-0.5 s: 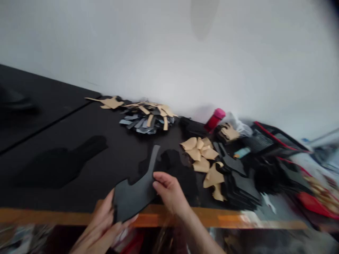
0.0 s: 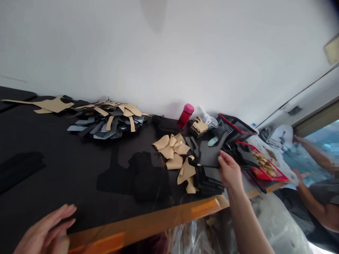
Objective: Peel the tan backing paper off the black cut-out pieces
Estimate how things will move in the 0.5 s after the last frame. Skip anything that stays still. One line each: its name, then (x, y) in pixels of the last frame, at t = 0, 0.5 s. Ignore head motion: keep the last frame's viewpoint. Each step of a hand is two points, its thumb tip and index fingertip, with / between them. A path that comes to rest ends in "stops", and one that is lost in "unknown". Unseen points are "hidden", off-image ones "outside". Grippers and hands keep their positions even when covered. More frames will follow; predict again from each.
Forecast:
layered black cut-out piece: (210, 155) (215, 173)
right hand: (219, 156)/(217, 152) (224, 170)/(224, 168)

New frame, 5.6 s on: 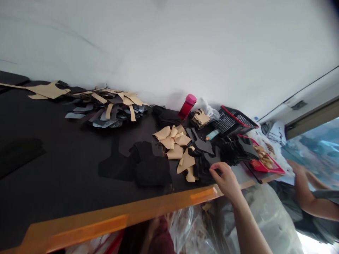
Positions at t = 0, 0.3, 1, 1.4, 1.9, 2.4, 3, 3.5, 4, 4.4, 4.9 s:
layered black cut-out piece: (213, 162) (187, 171) (119, 176) (113, 175) (115, 170) (103, 170) (104, 172) (102, 173) (97, 169) (96, 169) (99, 169)
right hand: (213, 169)/(213, 170) (196, 187)/(195, 189) (130, 212)/(120, 217) (128, 210)/(110, 215) (132, 204)/(121, 212) (126, 203)/(112, 204) (126, 197)/(115, 203) (127, 200)/(115, 204) (123, 210)/(113, 217) (119, 193)/(120, 194) (118, 194)/(114, 198)

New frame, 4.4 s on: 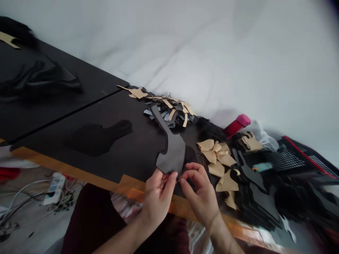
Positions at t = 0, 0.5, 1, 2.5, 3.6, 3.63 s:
layered black cut-out piece: (172, 154) (173, 155) (163, 155) (161, 157) stops
left hand: (175, 173)/(176, 174) (175, 181)/(177, 172) (174, 173)/(174, 172) (173, 171)/(174, 171) stops

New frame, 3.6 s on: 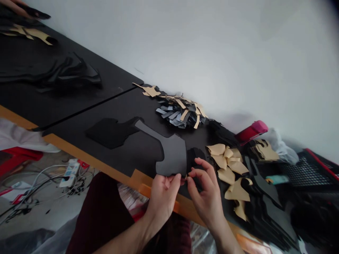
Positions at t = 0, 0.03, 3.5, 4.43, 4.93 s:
layered black cut-out piece: (173, 155) (173, 155) hidden (295, 215) (295, 215)
dark grey adhesive cut-out piece: hidden hidden (216, 131) (175, 169) (198, 183)
left hand: (185, 172)/(184, 172) (185, 172)/(185, 172) (155, 154)/(159, 147) (176, 183)/(174, 184) (156, 177)/(153, 179)
right hand: (192, 179)/(191, 179) (191, 179)/(190, 179) (230, 121)/(221, 119) (183, 186)/(181, 183) (212, 175)/(208, 178)

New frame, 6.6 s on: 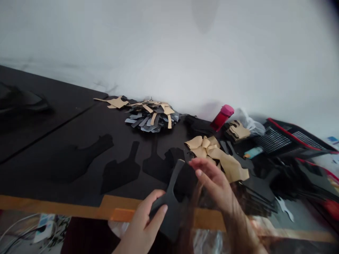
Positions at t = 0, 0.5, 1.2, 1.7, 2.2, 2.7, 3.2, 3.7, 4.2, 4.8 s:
dark grey adhesive cut-out piece: hidden (162, 227) (160, 225) (166, 234) (167, 238) (170, 233) (160, 238) (155, 240) (183, 197) (183, 179)
black fabric cut-out piece: (121, 173) (121, 173) (121, 173) (121, 173) (121, 173) (121, 173) (121, 173) (121, 173) (128, 172) (102, 172)
right hand: (197, 174)/(194, 164) (182, 183)/(182, 187) (170, 217)/(167, 215) (177, 222)/(168, 227) (176, 226)/(172, 228) (184, 201)/(185, 204) (215, 179)/(210, 171) (167, 253)/(156, 248) (190, 201)/(191, 196) (196, 186)/(197, 178)

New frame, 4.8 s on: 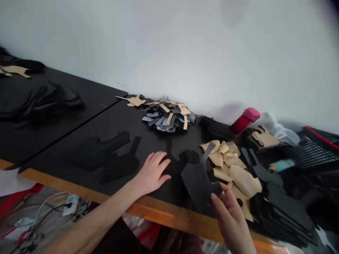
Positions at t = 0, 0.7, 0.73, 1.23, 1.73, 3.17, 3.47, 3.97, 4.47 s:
dark grey adhesive cut-out piece: (199, 183) (200, 184) (201, 184) (165, 189) (157, 185) (154, 179) stops
black fabric cut-out piece: (172, 165) (172, 167) (172, 165) (148, 177) (148, 177) hidden hidden hidden hidden
left hand: (165, 173)/(168, 162) (172, 176)/(169, 178) (171, 176)/(169, 179) (141, 200)/(143, 188) (140, 194)/(139, 185) (139, 189)/(146, 184) (141, 186)/(147, 181) (142, 184)/(148, 180) (143, 182)/(147, 179)
right hand: (213, 194)/(213, 185) (215, 191)/(214, 179) (216, 191)/(214, 178) (179, 191)/(184, 173) (168, 195)/(171, 194) (165, 193)/(161, 185) (166, 193)/(163, 184) (165, 193)/(161, 184) (165, 190)/(162, 182)

